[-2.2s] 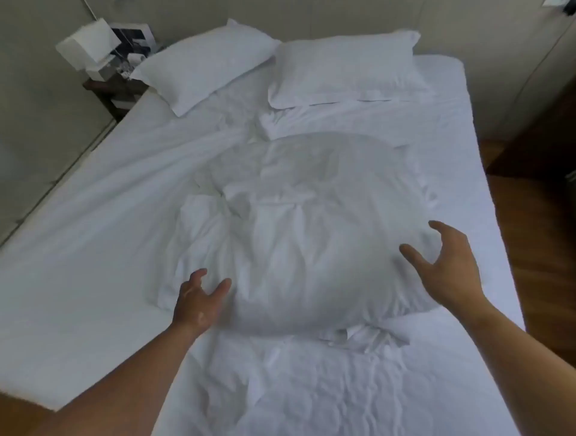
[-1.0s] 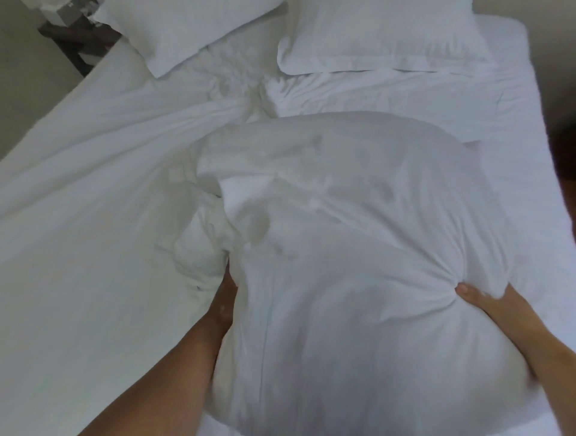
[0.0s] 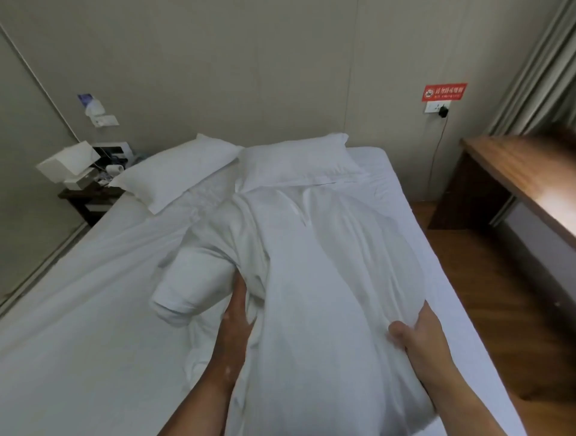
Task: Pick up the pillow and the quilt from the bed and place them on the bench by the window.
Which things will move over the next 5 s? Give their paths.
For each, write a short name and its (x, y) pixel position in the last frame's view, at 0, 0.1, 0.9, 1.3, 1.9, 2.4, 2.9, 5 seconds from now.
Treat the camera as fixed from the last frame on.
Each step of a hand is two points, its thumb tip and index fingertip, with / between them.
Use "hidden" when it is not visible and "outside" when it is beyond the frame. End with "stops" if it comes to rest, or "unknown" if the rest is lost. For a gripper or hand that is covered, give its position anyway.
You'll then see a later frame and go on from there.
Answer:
white quilt: (306, 306) (310, 314) hidden hidden outside (402, 296) (375, 278) hidden
left hand: (279, 291)/(245, 260) (276, 292)/(254, 249) unknown
right hand: (386, 327)/(398, 284) (391, 351)/(421, 283) unknown

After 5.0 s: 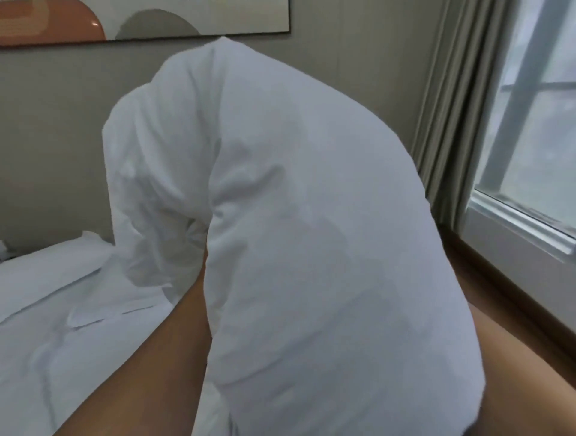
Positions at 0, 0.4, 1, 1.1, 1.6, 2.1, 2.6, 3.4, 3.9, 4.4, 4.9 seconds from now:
white quilt: hidden hidden (459, 246) (442, 253) (442, 234) (446, 260) (449, 267) (448, 260) (457, 265) (460, 266) (458, 270)

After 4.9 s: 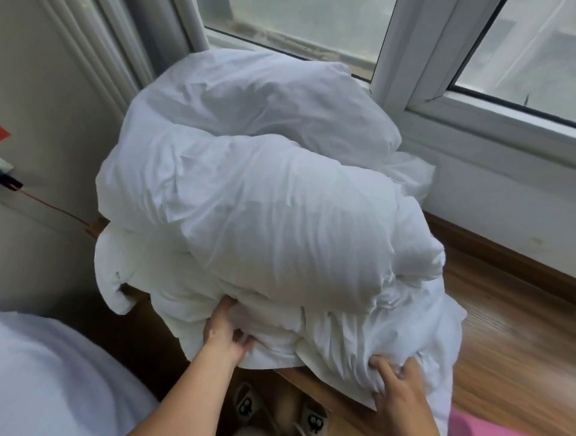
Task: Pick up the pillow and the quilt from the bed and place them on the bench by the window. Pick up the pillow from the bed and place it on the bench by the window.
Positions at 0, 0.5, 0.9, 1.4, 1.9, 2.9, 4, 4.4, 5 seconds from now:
white quilt: (275, 220) (245, 179) (181, 196) (194, 298) stops
left hand: (240, 292)/(238, 301) (238, 265)/(229, 248) (230, 292)/(217, 267) outside outside outside outside outside outside
right hand: (381, 415)/(368, 365) (386, 342)/(379, 323) (331, 368)/(353, 330) (147, 369)/(149, 350) outside outside outside outside outside

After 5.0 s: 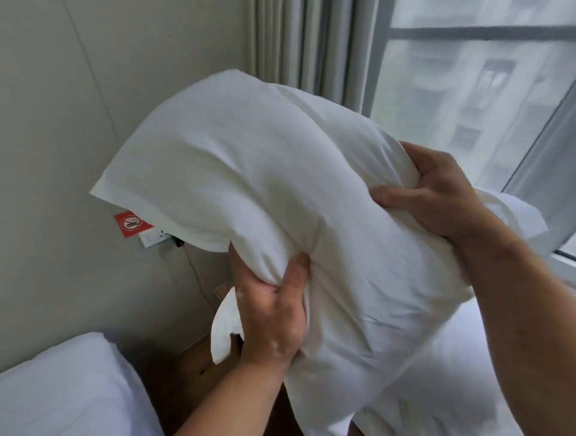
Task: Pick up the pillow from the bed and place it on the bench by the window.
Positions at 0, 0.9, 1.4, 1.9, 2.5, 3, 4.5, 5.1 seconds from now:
white pillow: (306, 225) (495, 264) (435, 257) (444, 274) (207, 252) stops
left hand: (305, 257)/(258, 218) (443, 206)/(416, 171) (421, 252)/(396, 229) (394, 251)/(375, 231) outside outside outside outside
right hand: (372, 197)/(368, 165) (495, 293)/(509, 223) (478, 324)/(477, 272) (480, 301)/(470, 260) outside outside outside outside

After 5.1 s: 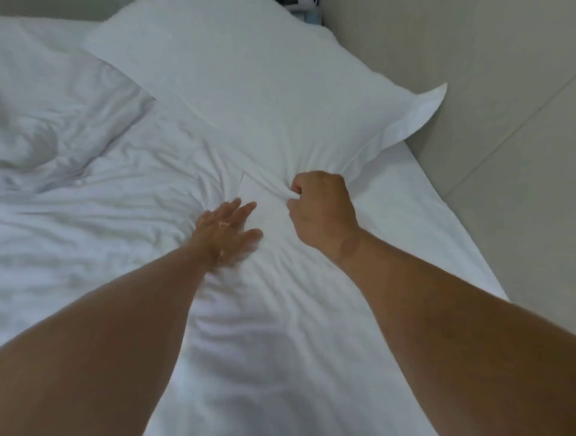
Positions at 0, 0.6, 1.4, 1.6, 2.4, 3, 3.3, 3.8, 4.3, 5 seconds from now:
white pillow: (261, 90) (273, 259) (185, 435) outside hidden hidden hidden hidden hidden hidden
left hand: (263, 223)/(252, 201) (210, 319)/(136, 301) (69, 410)/(53, 321) outside/(93, 373) unknown
right hand: (297, 199)/(296, 204) (290, 416)/(331, 424) (311, 374)/(361, 290) outside/(328, 334) unknown

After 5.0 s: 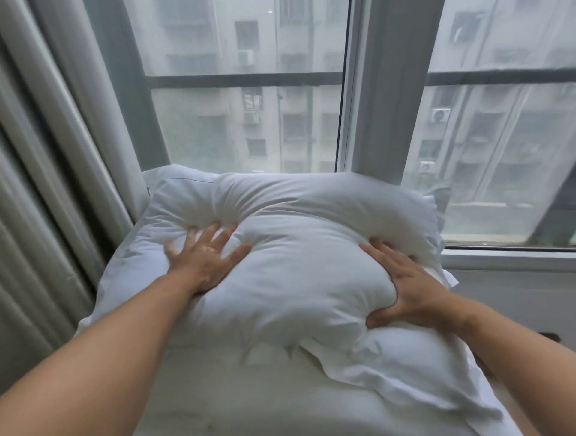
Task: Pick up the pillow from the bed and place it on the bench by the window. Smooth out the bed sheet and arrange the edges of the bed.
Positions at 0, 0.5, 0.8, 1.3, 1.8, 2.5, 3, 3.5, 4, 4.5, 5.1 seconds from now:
white pillow: (292, 270) (296, 289) (296, 289) hidden hidden hidden hidden hidden hidden hidden hidden
left hand: (247, 244)/(234, 221) (184, 334)/(169, 302) outside unknown
right hand: (366, 326)/(362, 242) outside/(262, 387) outside outside outside unknown

